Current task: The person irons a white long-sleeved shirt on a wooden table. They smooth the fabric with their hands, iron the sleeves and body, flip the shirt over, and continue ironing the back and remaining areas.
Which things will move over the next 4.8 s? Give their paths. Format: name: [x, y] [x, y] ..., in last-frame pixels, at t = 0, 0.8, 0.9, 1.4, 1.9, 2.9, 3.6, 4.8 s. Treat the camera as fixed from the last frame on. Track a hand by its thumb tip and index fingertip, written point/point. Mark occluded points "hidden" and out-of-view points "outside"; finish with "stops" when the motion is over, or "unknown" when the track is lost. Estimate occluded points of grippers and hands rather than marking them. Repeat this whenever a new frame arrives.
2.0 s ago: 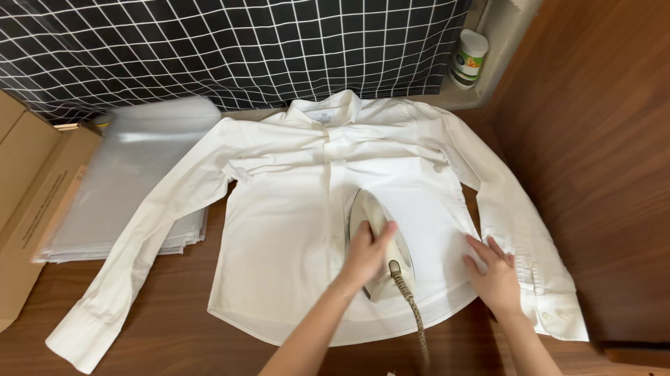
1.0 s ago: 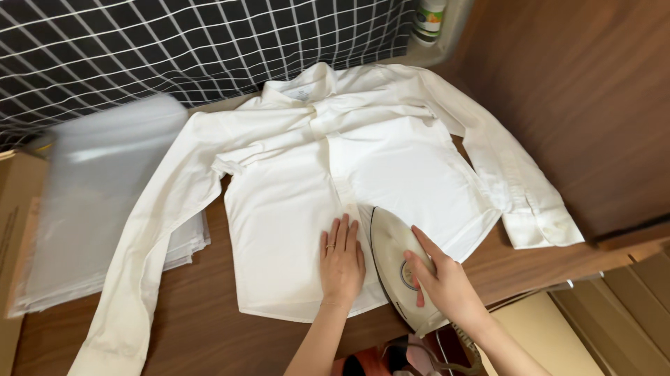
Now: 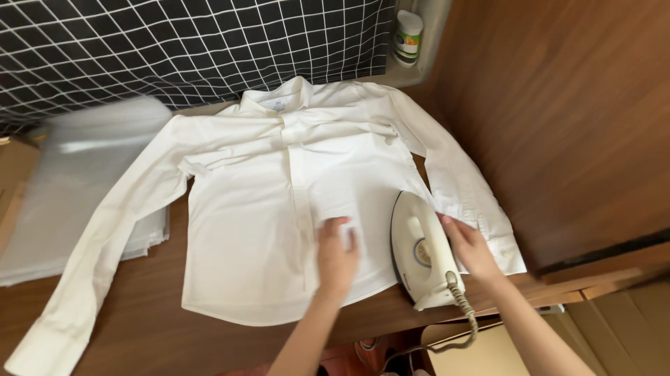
white long-sleeved shirt: [298, 188] [298, 188] [298, 188] [298, 188] [298, 188] [298, 188] [350, 201] [406, 176]
cream corded iron: [422, 251] [366, 279] [363, 281] [227, 299] [41, 355] [25, 342] [14, 341] [14, 341]
left hand: [350, 234]/[348, 222] [368, 258]/[363, 266] [361, 266]/[359, 273] [215, 301]/[218, 327] [48, 365]/outside [47, 356]/outside [259, 221]/[238, 200] [226, 237]/[213, 226]
right hand: [440, 214]/[433, 216] [440, 231]/[434, 219] [439, 231]/[432, 219] [350, 232]/[345, 221] [282, 242]/[281, 222] [288, 211]/[293, 189] [376, 223]/[390, 198] [389, 167]/[414, 152]

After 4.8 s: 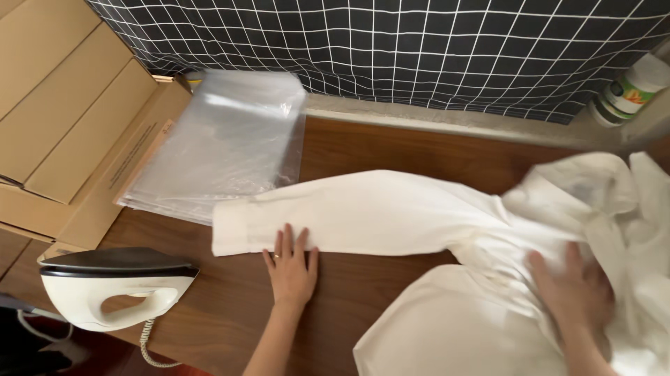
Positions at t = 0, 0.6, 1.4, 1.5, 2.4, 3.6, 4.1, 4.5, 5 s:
white long-sleeved shirt: [544, 266] [518, 257] [539, 262] stops
cream corded iron: [117, 287] [117, 287] [117, 287] [117, 287] [134, 279] [435, 222] [351, 253] [291, 280] [209, 316]
left hand: [314, 249]/[305, 230] [285, 261]/[264, 261] [276, 265]/[249, 249] [275, 263]/[247, 248] [108, 267]/[114, 301] [464, 188]/[456, 201] [360, 214]/[356, 232] [292, 240]/[292, 262] [194, 276]/[192, 293]
right hand: [533, 254]/[574, 244] [486, 202]/[503, 182] [440, 230]/[463, 204] [442, 237]/[463, 208] [449, 239]/[466, 214] [476, 242]/[481, 213] [476, 239]/[481, 212] [478, 237]/[481, 211] [481, 234]/[484, 207]

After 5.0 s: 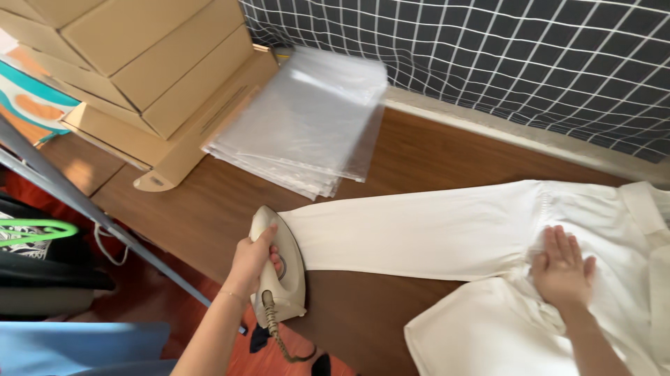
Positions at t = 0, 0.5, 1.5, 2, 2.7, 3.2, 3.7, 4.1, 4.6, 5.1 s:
cream corded iron: [277, 265] [280, 266] [385, 248] [490, 225] [504, 218] [282, 203] [210, 165] [209, 185] stops
left hand: [274, 225]/[269, 240] [245, 211]/[273, 234] [262, 260]/[275, 228] [267, 255]/[274, 227] [263, 245]/[275, 220] [202, 214]/[209, 204] [169, 214]/[174, 205] [181, 227]/[178, 229] [257, 227]/[265, 217] [290, 240]/[297, 226]
right hand: [543, 254]/[549, 229] [289, 257]/[302, 220] [381, 240]/[401, 210] [499, 208]/[533, 198] [527, 187]/[510, 208] [278, 215]/[286, 195] [183, 205]/[199, 177] [213, 230]/[210, 210] [354, 174]/[369, 161] [316, 188]/[319, 181]

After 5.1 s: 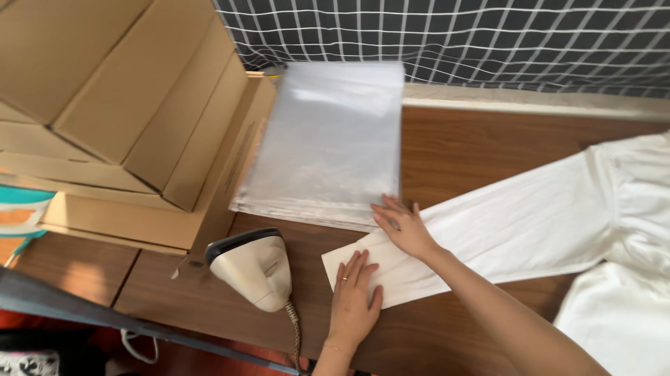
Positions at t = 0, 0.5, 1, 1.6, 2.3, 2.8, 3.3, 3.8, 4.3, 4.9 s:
white long-sleeved shirt: [623, 245] outside outside outside [578, 272] [400, 246] [471, 229] [421, 248] stops
left hand: [378, 287]/[378, 268] [403, 295]/[393, 293] [543, 256]/[536, 262] outside/[667, 195] [478, 188]/[462, 172] [328, 204]/[291, 189] [565, 248]/[534, 194] [522, 278]/[503, 216] [482, 257]/[488, 244] [275, 285]/[256, 283]
right hand: [376, 217]/[371, 207] [591, 291]/[603, 274] outside outside [637, 286]/[661, 262] [609, 251]/[628, 220] outside outside [652, 260]/[662, 236] [448, 341]/[442, 323]

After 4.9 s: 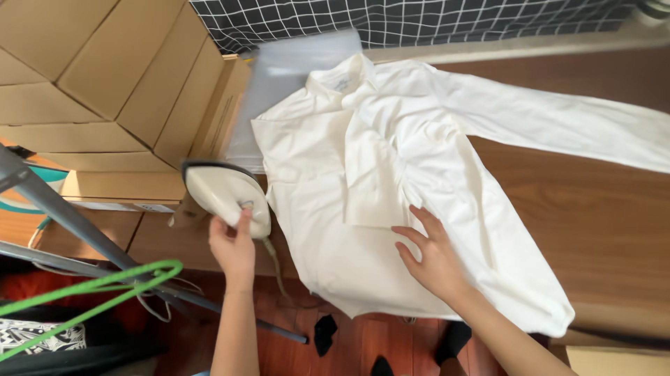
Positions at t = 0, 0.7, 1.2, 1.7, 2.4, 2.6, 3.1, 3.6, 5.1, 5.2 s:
cream corded iron: [228, 198] [392, 241] [625, 214] [519, 116] [470, 108] [521, 119] [594, 144] [658, 153] [603, 150] [565, 144]
left hand: [250, 210]/[235, 212] [411, 233]/[398, 226] outside/[626, 188] [432, 113]/[432, 109] [416, 113]/[418, 94] [415, 116]/[418, 97] [468, 121]/[464, 105] [542, 133]/[540, 110] [652, 124]/[629, 135] [600, 114]/[588, 125]
right hand: [400, 245]/[394, 231] [466, 265]/[454, 253] [640, 266]/[645, 229] [530, 99]/[523, 92] [470, 85]/[475, 85] [526, 96]/[531, 96] [607, 115]/[614, 117] outside outside outside

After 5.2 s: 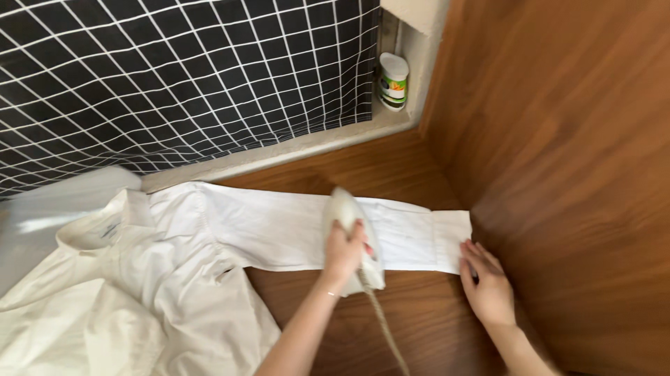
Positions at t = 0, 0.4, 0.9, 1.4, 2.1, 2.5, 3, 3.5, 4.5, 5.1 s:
white long-sleeved shirt: [157, 303] [157, 303] [157, 303] [157, 303] [157, 303] [157, 303] [157, 303] [157, 303] outside outside
cream corded iron: [353, 242] [270, 232] [235, 213] [258, 232] [478, 278] [495, 280] [502, 303] stops
left hand: [358, 221]/[354, 230] [257, 207]/[262, 218] [224, 189]/[224, 198] [254, 232]/[251, 228] [498, 346]/[484, 328] [527, 361]/[505, 331] [383, 317]/[389, 307] outside outside [200, 337]/[196, 308]
right hand: [464, 263]/[463, 246] [465, 261]/[461, 245] [465, 263]/[460, 246] [466, 263]/[462, 246] [477, 315]/[478, 310] [514, 355]/[510, 330] [512, 370]/[523, 365] [277, 327]/[274, 320] [155, 362]/[184, 331] outside

